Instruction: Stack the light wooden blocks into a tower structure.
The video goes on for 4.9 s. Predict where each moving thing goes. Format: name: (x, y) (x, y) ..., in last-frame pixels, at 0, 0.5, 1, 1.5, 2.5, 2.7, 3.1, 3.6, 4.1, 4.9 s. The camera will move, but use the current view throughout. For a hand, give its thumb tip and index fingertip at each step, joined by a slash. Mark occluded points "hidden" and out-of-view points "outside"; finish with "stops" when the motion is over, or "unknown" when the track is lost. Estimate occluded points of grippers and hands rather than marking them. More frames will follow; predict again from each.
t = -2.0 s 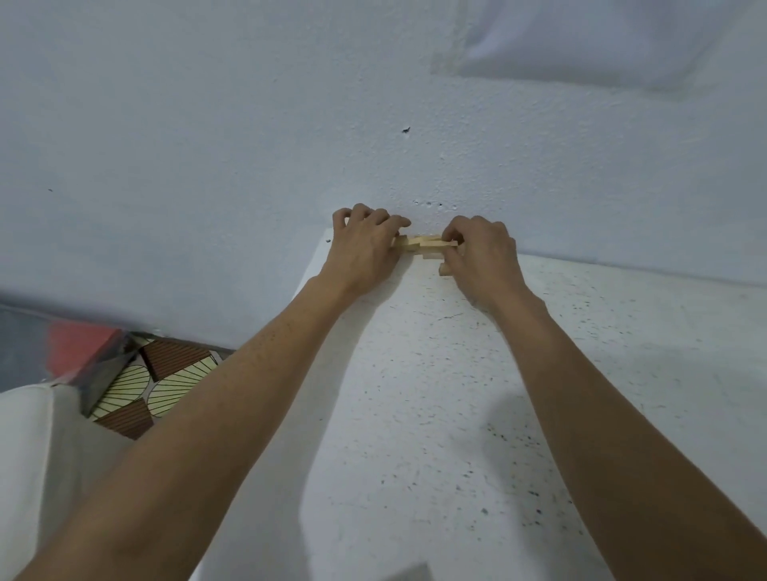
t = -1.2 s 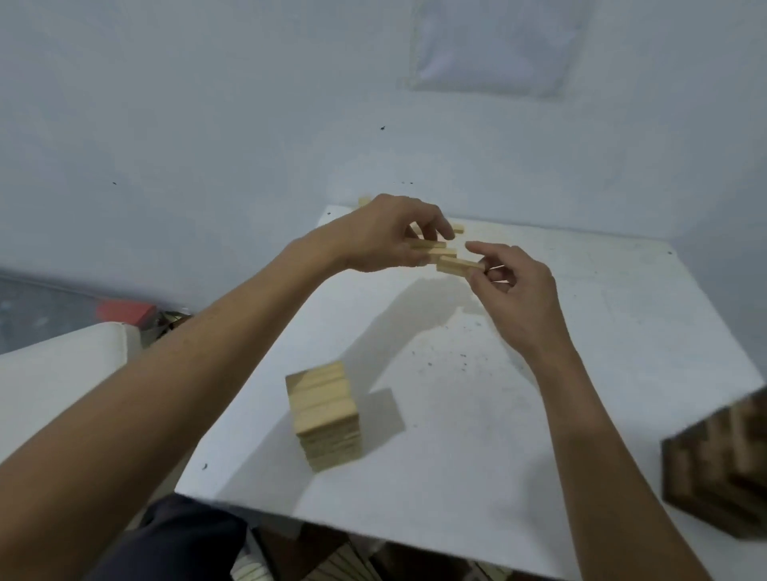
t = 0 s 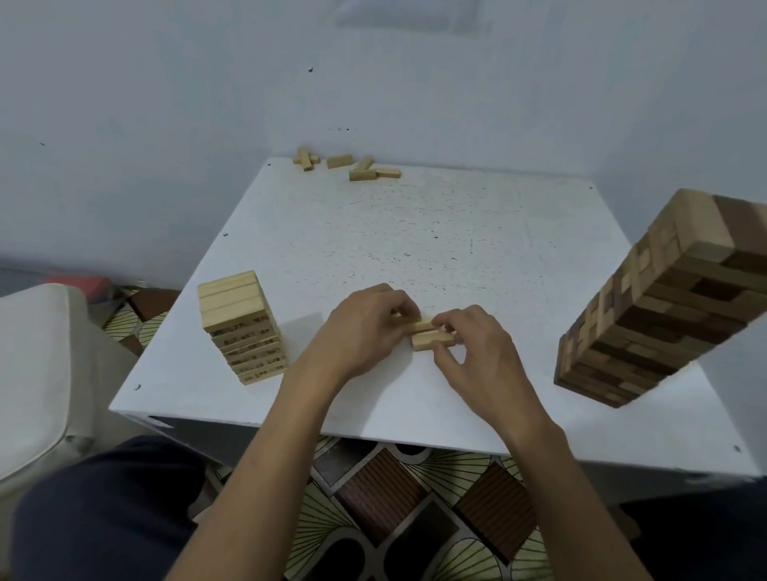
light wooden block: (433, 340) (432, 334) (433, 331) (438, 331) (438, 330) (440, 333) (423, 331) (271, 286) (257, 284) (256, 286)
light wooden block: (417, 326) (418, 323) (419, 326) (423, 333) (424, 331) (425, 332) (401, 332) (229, 291) (219, 289) (216, 291)
light wooden block: (405, 320) (399, 310) (407, 320) (409, 329) (410, 328) (410, 331) (383, 333) (208, 296) (199, 295) (197, 296)
left hand: (412, 320)/(416, 316) (411, 327)/(404, 304) (415, 336)/(413, 313) (420, 345)/(421, 307) (422, 346)/(426, 294) (424, 349)/(422, 289) (407, 349)/(389, 250) (239, 320)/(186, 205) (225, 317)/(165, 217) (226, 322)/(165, 214)
right hand: (436, 343)/(433, 324) (435, 336)/(434, 317) (429, 338)/(431, 325) (435, 350)/(431, 322) (428, 353)/(429, 302) (428, 355)/(428, 297) (408, 363)/(401, 281) (248, 320)/(228, 217) (236, 312)/(211, 221) (245, 319)/(216, 234)

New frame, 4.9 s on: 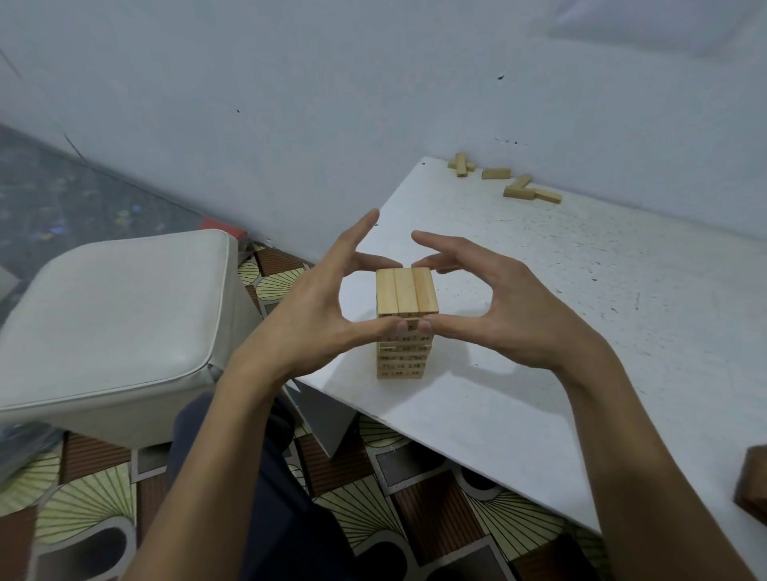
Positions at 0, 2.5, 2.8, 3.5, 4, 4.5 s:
left hand: (407, 324)/(376, 206) (365, 308)/(389, 295) (362, 308)/(387, 294) (337, 277)/(368, 262) (437, 189)/(440, 179) (469, 161)/(468, 155)

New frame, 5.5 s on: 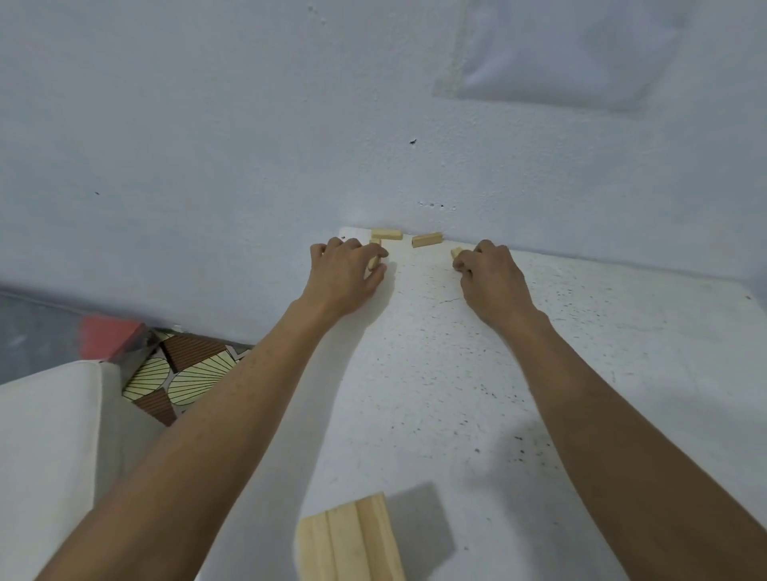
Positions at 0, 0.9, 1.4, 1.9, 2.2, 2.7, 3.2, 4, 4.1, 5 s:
light wooden block: (374, 256) (389, 267) (418, 255) (550, 320) (667, 457) (596, 520) (601, 536) (616, 528) (610, 519) (612, 525)
light wooden block: hidden hidden (507, 264) (571, 363) (629, 471) (617, 555) (618, 556) (614, 546) stops
light wooden block: hidden (481, 272) (503, 282) (570, 396) (632, 508) (621, 579) (621, 578) (612, 561) stops
light wooden block: (460, 253) (482, 254) stops
left hand: (380, 259)/(383, 252) (394, 273)/(400, 266) (417, 265)/(427, 265) (527, 333)/(546, 329) (699, 463)/(643, 427) (565, 515)/(579, 508) (586, 545)/(577, 513) outside/(597, 503) outside/(597, 498) (593, 552)/(550, 473)
right hand: (473, 267)/(462, 261) (487, 275)/(491, 273) (509, 272)/(518, 272) (579, 380)/(585, 377) (650, 482)/(650, 479) (638, 544)/(619, 529) outside/(637, 551) (626, 575)/(619, 542) (622, 572)/(621, 544) outside/(643, 499)

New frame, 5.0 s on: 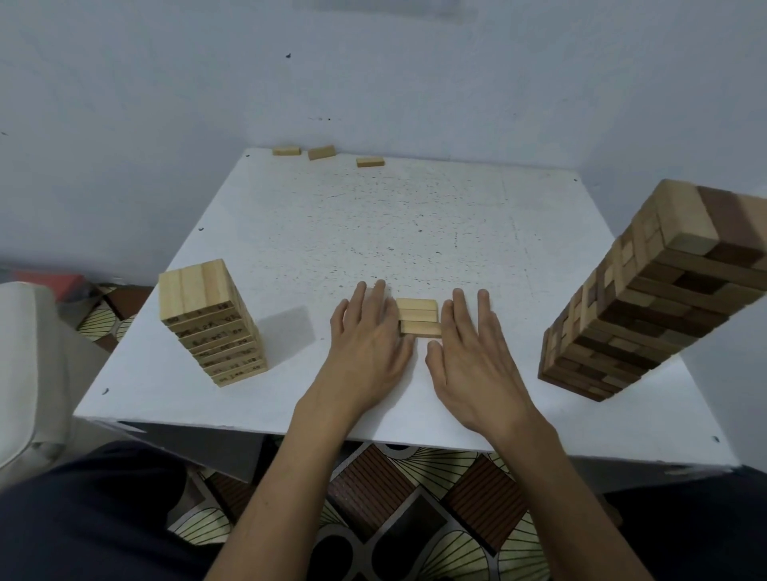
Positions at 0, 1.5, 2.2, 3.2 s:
light wooden block: (417, 305) (416, 304) (420, 284) (248, 254)
light wooden block: (418, 316) (416, 315) (420, 294) (251, 267)
light wooden block: (419, 328) (415, 327) (420, 308) (256, 282)
left hand: (408, 328)/(389, 290) (397, 331)/(392, 271) (405, 313)/(383, 234) (162, 302)/(57, 188)
right hand: (437, 342)/(449, 295) (433, 331)/(439, 268) (425, 320)/(435, 243) (221, 297)/(199, 185)

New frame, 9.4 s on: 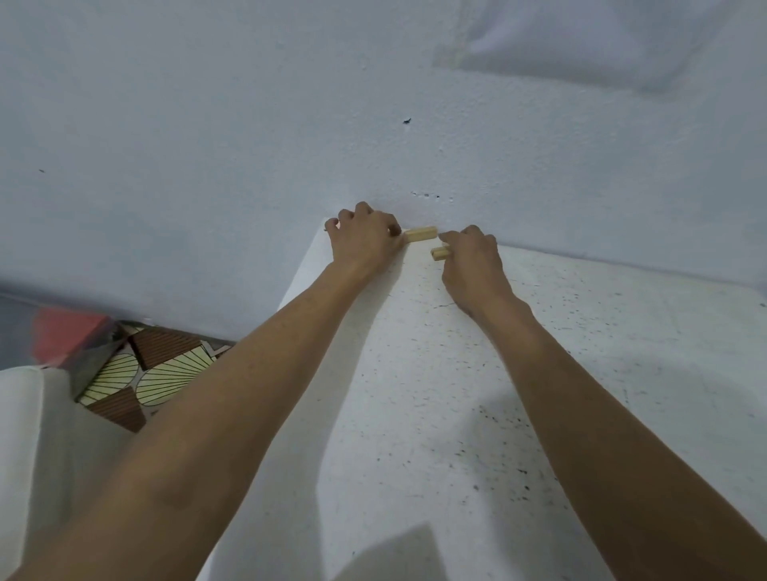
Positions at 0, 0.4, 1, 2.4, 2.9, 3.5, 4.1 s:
light wooden block: (386, 230) (384, 236) (364, 245) outside outside (589, 580) outside
light wooden block: (421, 235) (416, 236) (442, 259) outside outside outside outside
light wooden block: (442, 253) (431, 254) (447, 272) outside outside outside outside
left hand: (401, 231)/(395, 229) (386, 243)/(401, 242) (354, 249)/(380, 238) outside outside outside outside
right hand: (461, 254)/(446, 232) (446, 252)/(421, 217) (446, 271)/(456, 258) outside outside outside outside

